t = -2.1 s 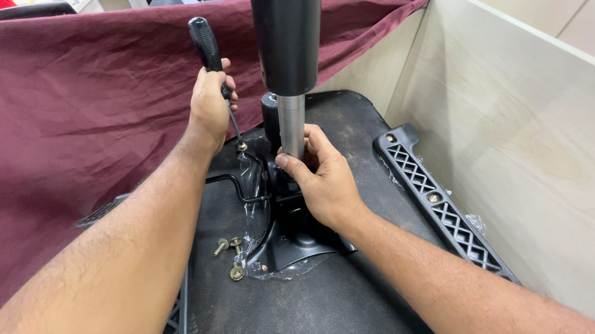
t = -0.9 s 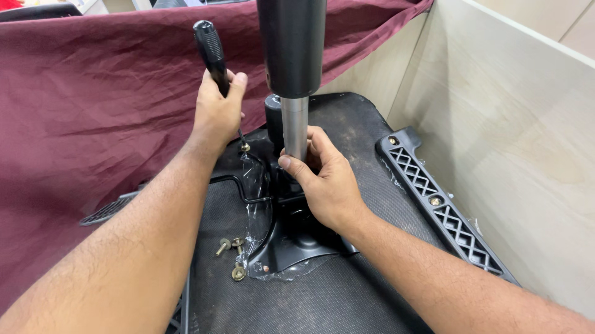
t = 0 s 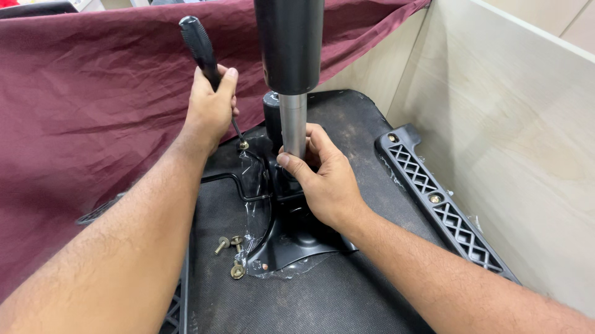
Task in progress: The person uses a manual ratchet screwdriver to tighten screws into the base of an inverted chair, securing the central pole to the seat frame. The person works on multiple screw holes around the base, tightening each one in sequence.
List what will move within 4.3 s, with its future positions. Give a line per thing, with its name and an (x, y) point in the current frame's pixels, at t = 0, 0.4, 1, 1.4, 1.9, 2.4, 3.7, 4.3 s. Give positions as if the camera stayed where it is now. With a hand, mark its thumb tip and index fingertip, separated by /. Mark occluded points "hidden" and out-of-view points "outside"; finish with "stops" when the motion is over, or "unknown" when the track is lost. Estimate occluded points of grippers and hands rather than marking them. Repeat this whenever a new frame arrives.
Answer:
black-handled screwdriver: (212, 74) (212, 74) (214, 71) (216, 69) (218, 72) (219, 70) (230, 114) (237, 129)
left hand: (236, 75)/(230, 72) (238, 78)/(231, 76) (233, 77)/(234, 69) (235, 75)/(235, 68) (235, 78)/(239, 74) (235, 80)/(234, 72) (241, 129)/(238, 122) (251, 140)/(237, 132)

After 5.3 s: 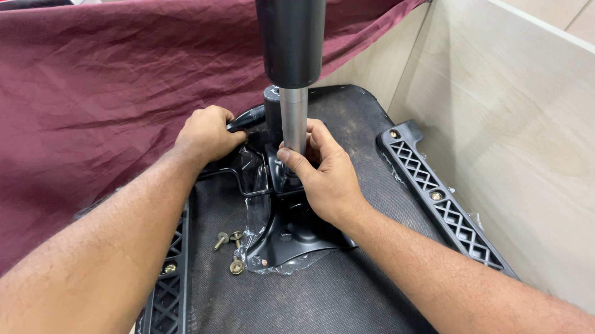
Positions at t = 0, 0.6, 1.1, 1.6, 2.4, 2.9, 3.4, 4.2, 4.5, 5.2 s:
black-handled screwdriver: (234, 124) (228, 119) (215, 102) (209, 157) (170, 219) (182, 230) (160, 221) (178, 237) (191, 245) (200, 226)
brass bolt with washer: hidden (242, 134) (237, 121) (253, 167) (230, 232) hidden hidden hidden hidden hidden
pair of brass bolts: (229, 239) (229, 239) (229, 239) (229, 239) (229, 239) (224, 235) (219, 230) (250, 239) (251, 234) (270, 248)
brass bolt with washer: (236, 266) (236, 266) (236, 266) (236, 266) (236, 266) (236, 266) (236, 266) (236, 266) (244, 257) (264, 233)
left hand: (244, 137)/(235, 125) (242, 135)/(235, 132) (238, 116)/(234, 123) (242, 160)/(244, 172) (205, 235)/(203, 228) (209, 244)/(201, 240) (193, 235)/(192, 228) (206, 253)/(199, 249) (227, 269)/(197, 257) (236, 240)/(239, 228)
right hand: (281, 154)/(284, 132) (281, 154)/(283, 131) (283, 154)/(285, 132) (262, 178)/(261, 159) (227, 240)/(227, 235) (229, 250)/(223, 241) (217, 238)/(214, 228) (262, 198)/(220, 216) (287, 184)/(222, 202) (272, 207)/(245, 219)

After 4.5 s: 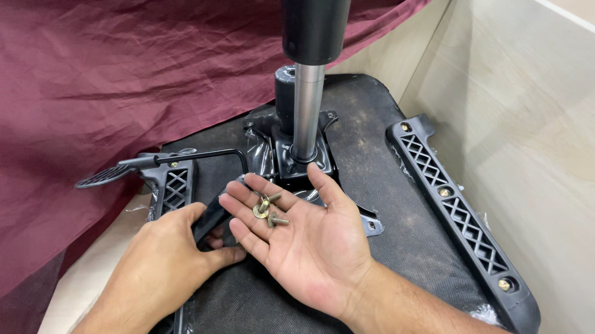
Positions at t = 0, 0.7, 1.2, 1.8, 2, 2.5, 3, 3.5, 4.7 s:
black-handled screwdriver: (205, 225) (221, 201) (242, 119) (274, 93) (277, 91) (290, 87) (294, 89) hidden (295, 120)
pair of brass bolts: (269, 214) (284, 231) (329, 224) (475, 290) outside outside outside hidden hidden
brass bolt with washer: (251, 242) (278, 218) hidden hidden hidden hidden hidden hidden hidden
left hand: (239, 250)/(208, 238) (256, 217)/(258, 208) (297, 116)/(268, 114) (322, 78)/(311, 81) (326, 74)/(314, 75) (332, 63)/(319, 73) (330, 51)/(310, 65) (302, 58)/(295, 76) (334, 82)/(311, 94)
right hand: (310, 165)/(247, 178) (291, 189)/(264, 199) (340, 188)/(316, 192) (485, 255)/(467, 266) (539, 305)/(525, 317) outside (572, 333)/outside (557, 273)/(537, 269) (543, 267)/(535, 247)

